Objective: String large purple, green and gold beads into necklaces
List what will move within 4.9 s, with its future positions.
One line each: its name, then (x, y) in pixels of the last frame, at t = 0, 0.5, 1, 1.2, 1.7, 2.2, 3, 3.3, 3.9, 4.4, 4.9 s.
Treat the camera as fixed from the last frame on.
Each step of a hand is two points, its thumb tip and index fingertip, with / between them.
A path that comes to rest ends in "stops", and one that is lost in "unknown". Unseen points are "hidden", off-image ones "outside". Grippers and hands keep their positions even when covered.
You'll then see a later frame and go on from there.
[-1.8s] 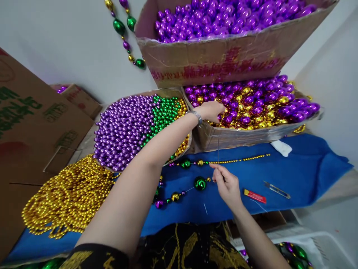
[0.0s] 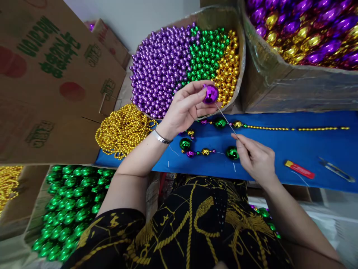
long beading needle: (227, 122) (222, 126) (225, 131) (227, 134) (233, 120) (231, 121) (225, 121) (225, 120) (226, 122) (261, 111) (267, 111)
large purple bead: (210, 94) (203, 102) (211, 114) (217, 122) (239, 130) (235, 129) (232, 131) (232, 132) (233, 131) (265, 125) (271, 125)
small green bead: hidden hidden hidden hidden hidden hidden (211, 102) (210, 102) (216, 102) (262, 116) (268, 115)
left hand: (207, 88)/(212, 83) (200, 98)/(205, 95) (213, 117)/(213, 107) (220, 126)/(220, 115) (184, 85)/(187, 81) (194, 91)/(197, 90) (209, 99)/(210, 96) (209, 98)/(207, 98) (218, 98)/(217, 98) (290, 40)/(295, 27) (330, 2)/outside
right hand: (238, 144)/(231, 133) (234, 148)/(227, 138) (232, 145)/(225, 135) (231, 145)/(225, 136) (241, 144)/(237, 136) (239, 142)/(235, 136) (237, 143)/(233, 137) (237, 144)/(233, 137) (239, 143)/(234, 137) (269, 137)/(263, 133) (272, 137)/(266, 132)

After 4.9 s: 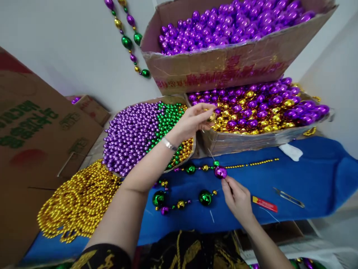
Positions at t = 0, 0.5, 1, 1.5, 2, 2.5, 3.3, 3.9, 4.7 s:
long beading needle: (215, 161) (192, 171) (192, 171) (195, 172) (194, 177) (193, 177) (187, 179) (193, 176) (193, 171)
large purple bead: (220, 172) (200, 182) (200, 183) (199, 180) (197, 183) (196, 183) (192, 185) (198, 182) (197, 177)
small green bead: (216, 164) (194, 174) (194, 174) (195, 172) (194, 174) (193, 176) (186, 179) (193, 175) (192, 169)
large gold bead: (211, 117) (179, 156) (177, 158) (183, 164) (190, 169) (189, 169) (181, 172) (188, 169) (187, 162)
left hand: (215, 113)/(217, 109) (178, 153)/(180, 149) (178, 158)/(175, 151) (187, 171)/(179, 157) (188, 182)/(179, 162) (142, 154)/(145, 156) (163, 164)/(166, 160) (174, 153)/(179, 154) (171, 159)/(173, 153)
right hand: (223, 182)/(219, 178) (205, 192)/(201, 187) (205, 193)/(201, 189) (202, 190)/(202, 188) (197, 192)/(198, 193) (195, 191)/(196, 190) (195, 195)/(195, 195) (201, 193)/(200, 191) (199, 187)/(199, 187)

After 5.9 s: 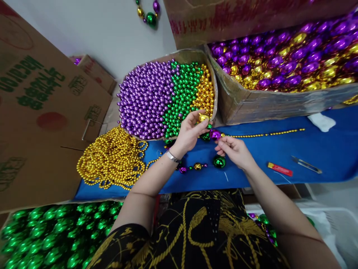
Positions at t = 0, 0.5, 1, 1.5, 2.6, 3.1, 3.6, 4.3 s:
long beading needle: (211, 129) (210, 129) (217, 123) (226, 112) (218, 139) (224, 136) (214, 139) (215, 141)
large purple bead: (215, 134) (214, 134) (219, 130) (230, 126) (220, 145) (226, 143) (219, 146) (220, 147)
small green bead: (210, 127) (213, 125) (216, 123) (225, 116) (217, 139) (222, 136) (213, 139) (214, 140)
large gold bead: (204, 118) (203, 117) (210, 112) (223, 101) (214, 131) (221, 128) (208, 131) (209, 132)
left hand: (210, 121)/(206, 112) (210, 122)/(204, 111) (215, 117)/(214, 106) (223, 102)/(231, 90) (212, 130)/(217, 121) (180, 115)/(182, 113) (195, 115)/(196, 114) (199, 117)/(198, 117)
right hand: (218, 142)/(216, 144) (216, 141)/(215, 143) (220, 137)/(219, 139) (229, 138)/(227, 139) (221, 155)/(221, 155) (226, 152)/(225, 153) (223, 154)/(221, 155) (225, 155)/(223, 156)

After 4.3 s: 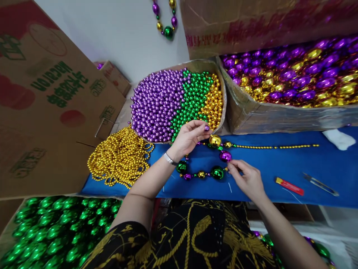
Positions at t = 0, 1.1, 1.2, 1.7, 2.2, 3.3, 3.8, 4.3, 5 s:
long beading needle: (221, 149) (228, 151) (228, 150) (234, 159) (256, 143) (301, 130) (278, 127) (218, 150) (209, 163)
partly strung bead necklace: (201, 175) (201, 175) (201, 175) (201, 175) (205, 175) (189, 170) (190, 177) stops
large purple bead: (225, 156) (232, 157) (232, 157) (234, 167) (238, 166) (214, 165) stops
small green bead: (220, 149) (228, 150) (229, 150) hidden hidden (216, 163) stops
large gold bead: (215, 140) (224, 142) (224, 142) (233, 157) hidden (220, 164) stops
small purple bead: (207, 128) (216, 129) (216, 129) (233, 151) hidden (231, 160) (231, 160) hidden hidden
large green bead: hidden hidden hidden hidden hidden hidden hidden (111, 173) (190, 143)
left hand: (207, 125)/(206, 125) (216, 127)/(214, 126) (216, 127)/(214, 126) (235, 149)/(231, 147) (261, 141)/(255, 140) (192, 174)/(194, 160) (129, 213)/(125, 207) (112, 175)/(110, 166) (182, 139)/(188, 138)
right hand: (230, 165)/(228, 166) (237, 167)/(234, 167) (237, 167)/(234, 167) (237, 171)/(236, 162) (246, 159)/(239, 156) (284, 140)/(280, 144) (264, 148)/(257, 146) (233, 168)/(227, 162) (226, 178)/(218, 173)

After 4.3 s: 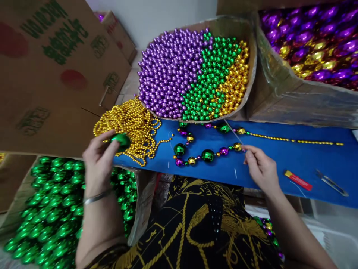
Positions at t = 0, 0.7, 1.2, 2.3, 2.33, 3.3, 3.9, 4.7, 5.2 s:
long beading needle: (235, 134) (224, 147) (227, 145) (228, 143) (228, 143) (245, 135) (248, 136) (260, 150) (286, 129)
partly strung bead necklace: (196, 158) (196, 158) (196, 158) (196, 158) (196, 158) (196, 158) (196, 158) (196, 158) (204, 157)
large green bead: (120, 142) (205, 123) (207, 125) (208, 123) (210, 124) (244, 143) (246, 144) (250, 152) (253, 153)
small gold bead: hidden hidden hidden hidden hidden hidden (242, 113) (261, 143) hidden
left hand: (122, 144)/(119, 135) (199, 115)/(204, 116) (202, 118)/(204, 119) (206, 120)/(205, 118) (207, 122)/(206, 118) (231, 89)/(234, 89) (241, 111)/(238, 109) (266, 143)/(263, 143) (357, 91)/(348, 97)
right hand: (249, 155)/(243, 148) (239, 164)/(232, 157) (241, 162)/(235, 156) (243, 160)/(236, 155) (243, 160)/(236, 154) (256, 155)/(251, 153) (260, 156)/(256, 153) (264, 160)/(260, 155) (281, 146)/(271, 142)

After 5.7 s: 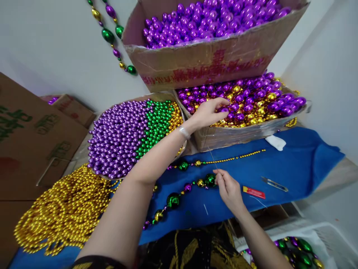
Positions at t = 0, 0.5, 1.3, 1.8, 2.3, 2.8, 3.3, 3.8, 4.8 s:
long beading needle: (213, 160) (199, 167) (199, 171) (194, 163) (191, 167) (191, 168) (199, 165) (223, 177) hidden
partly strung bead necklace: (167, 207) (167, 207) (167, 207) (167, 207) (167, 207) (167, 207) (167, 207) (167, 207) (174, 185)
large purple bead: hidden (183, 148) (190, 164) (200, 173) (198, 175) (199, 176) (207, 172) (224, 177) (215, 186)
small green bead: hidden hidden hidden hidden (173, 155) (174, 157) (186, 159) hidden hidden
left hand: (224, 119)/(226, 110) (181, 146)/(182, 145) (192, 169)/(189, 158) (166, 151)/(166, 151) (172, 154)/(175, 153) (173, 154)/(178, 153) (186, 158)/(191, 155) (224, 173)/(228, 171) (219, 176)/(220, 180)
right hand: (218, 176)/(213, 172) (208, 182)/(203, 178) (205, 181)/(201, 177) (204, 183)/(202, 180) (204, 186)/(200, 183) (204, 186)/(200, 182) (212, 183)/(209, 180) (221, 182)/(223, 185) unknown

